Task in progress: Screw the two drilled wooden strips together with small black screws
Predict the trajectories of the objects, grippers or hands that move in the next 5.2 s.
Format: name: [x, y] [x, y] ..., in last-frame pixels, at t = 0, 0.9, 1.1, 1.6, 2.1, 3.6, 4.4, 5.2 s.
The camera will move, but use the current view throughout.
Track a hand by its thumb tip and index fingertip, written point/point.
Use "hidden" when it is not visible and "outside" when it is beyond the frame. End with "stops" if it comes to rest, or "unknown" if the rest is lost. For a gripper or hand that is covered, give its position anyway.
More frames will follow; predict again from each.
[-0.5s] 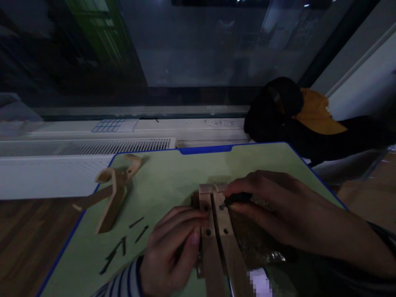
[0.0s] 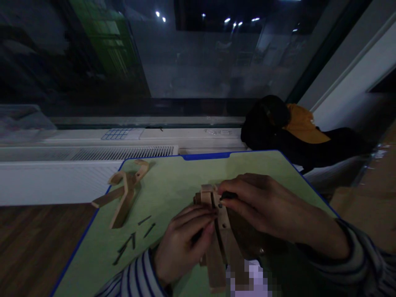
small black-handled screwdriver: [228, 196] [221, 192] [222, 192] [226, 192] [224, 194] [226, 191] [229, 193] [224, 193]
left hand: [211, 225]/[222, 219] [224, 199]/[224, 200] [221, 200]/[223, 208] [225, 200]/[226, 202] [226, 203]/[227, 205] [223, 201]/[225, 206] [226, 203]/[228, 201] [228, 205]/[223, 201]
right hand: [228, 202]/[217, 194] [225, 198]/[214, 193] [223, 199]/[215, 193] [229, 202]/[221, 196] [230, 201]/[220, 191] [226, 198]/[219, 190] [241, 205]/[230, 181] [255, 277]/[249, 232]

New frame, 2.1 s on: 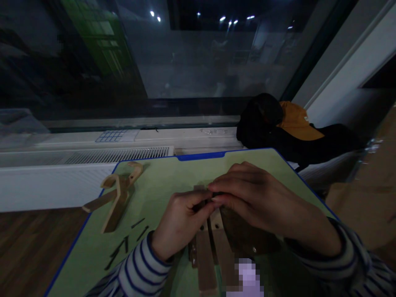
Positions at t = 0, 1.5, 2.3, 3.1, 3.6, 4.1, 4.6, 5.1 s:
right hand: [219, 202]/[210, 192] [216, 199]/[209, 190] [231, 206]/[220, 182] [249, 277]/[242, 232] [268, 241]/[257, 217] [222, 192]/[208, 177] [217, 195]/[205, 189] [215, 198]/[208, 192]

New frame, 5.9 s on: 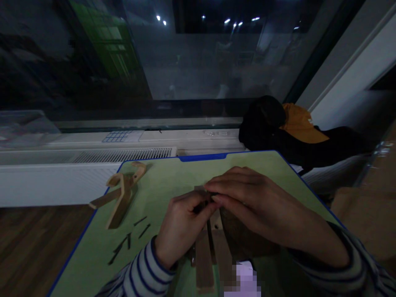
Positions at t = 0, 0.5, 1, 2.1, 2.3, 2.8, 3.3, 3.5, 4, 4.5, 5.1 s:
small black-handled screwdriver: [212, 196] [214, 192] [221, 192] [218, 190] [216, 189] [215, 195] [214, 194] [215, 193] [216, 189] [216, 195] [216, 193]
left hand: [214, 202]/[214, 208] [217, 203]/[223, 208] [217, 203]/[220, 203] [217, 202]/[215, 211] [214, 201]/[213, 207] [217, 202]/[214, 208] [217, 203]/[216, 208] [217, 203]/[220, 209] [215, 200]/[215, 204] [217, 202]/[213, 207] [216, 203]/[219, 205]
right hand: [218, 200]/[204, 192] [221, 196]/[212, 192] [223, 199]/[208, 188] [220, 195]/[216, 193] [219, 194]/[213, 189] [224, 197]/[212, 195] [223, 204]/[215, 201] [224, 199]/[217, 199] [220, 192]/[213, 186] [224, 200]/[210, 192] [223, 199]/[216, 194]

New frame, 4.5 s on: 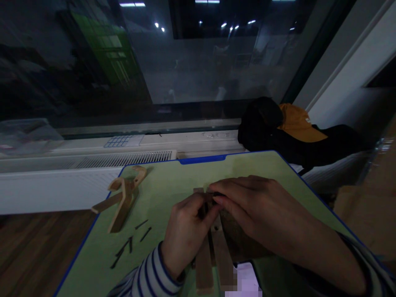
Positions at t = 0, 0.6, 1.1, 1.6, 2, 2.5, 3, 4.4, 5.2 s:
left hand: [216, 204]/[212, 209] [215, 204]/[219, 207] [214, 203]/[213, 207] [214, 204]/[214, 207] [216, 204]/[220, 202] [213, 203]/[214, 207] [215, 203]/[219, 204] [213, 205]/[216, 208] [211, 203]/[209, 213]
right hand: [223, 201]/[208, 194] [221, 201]/[214, 196] [218, 195]/[211, 185] [223, 198]/[207, 192] [224, 199]/[213, 193] [219, 199]/[207, 190] [224, 202]/[210, 195] [219, 199]/[209, 192] [216, 197]/[210, 191]

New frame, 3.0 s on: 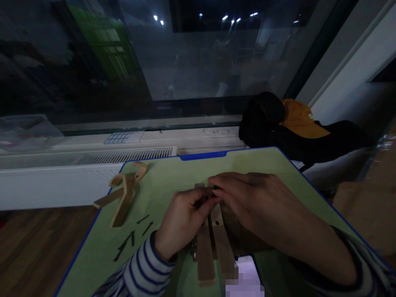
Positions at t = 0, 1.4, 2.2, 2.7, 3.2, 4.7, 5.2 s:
left hand: [216, 199]/[220, 199] [215, 200]/[218, 203] [213, 198]/[210, 208] [216, 200]/[218, 207] [215, 201]/[216, 202] [215, 201]/[218, 209] [217, 201]/[219, 209]
right hand: [226, 197]/[211, 190] [221, 194]/[210, 187] [218, 192]/[211, 186] [224, 198]/[209, 194] [222, 196]/[214, 194] [221, 196]/[214, 190] [221, 197]/[219, 193]

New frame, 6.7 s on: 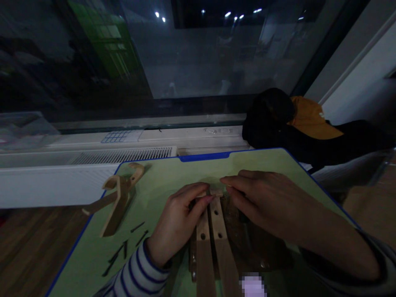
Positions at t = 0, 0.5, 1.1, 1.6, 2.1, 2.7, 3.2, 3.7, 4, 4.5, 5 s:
small black-handled screwdriver: [244, 218] [243, 230] [246, 207] [287, 206] [325, 248] [310, 268] [314, 276] hidden hidden hidden hidden
left hand: [210, 197]/[212, 189] [210, 198]/[214, 191] [199, 187]/[201, 178] [182, 219]/[189, 204] outside/[187, 282] outside outside outside [133, 288]/[140, 285] [140, 231]/[139, 219] [145, 226]/[145, 214]
right hand: [231, 191]/[224, 190] [224, 199]/[220, 200] [235, 187]/[227, 181] [309, 207]/[289, 190] [362, 279]/[339, 251] [325, 295]/[313, 270] outside/[318, 273] outside/[251, 279] [186, 269]/[184, 259] unknown

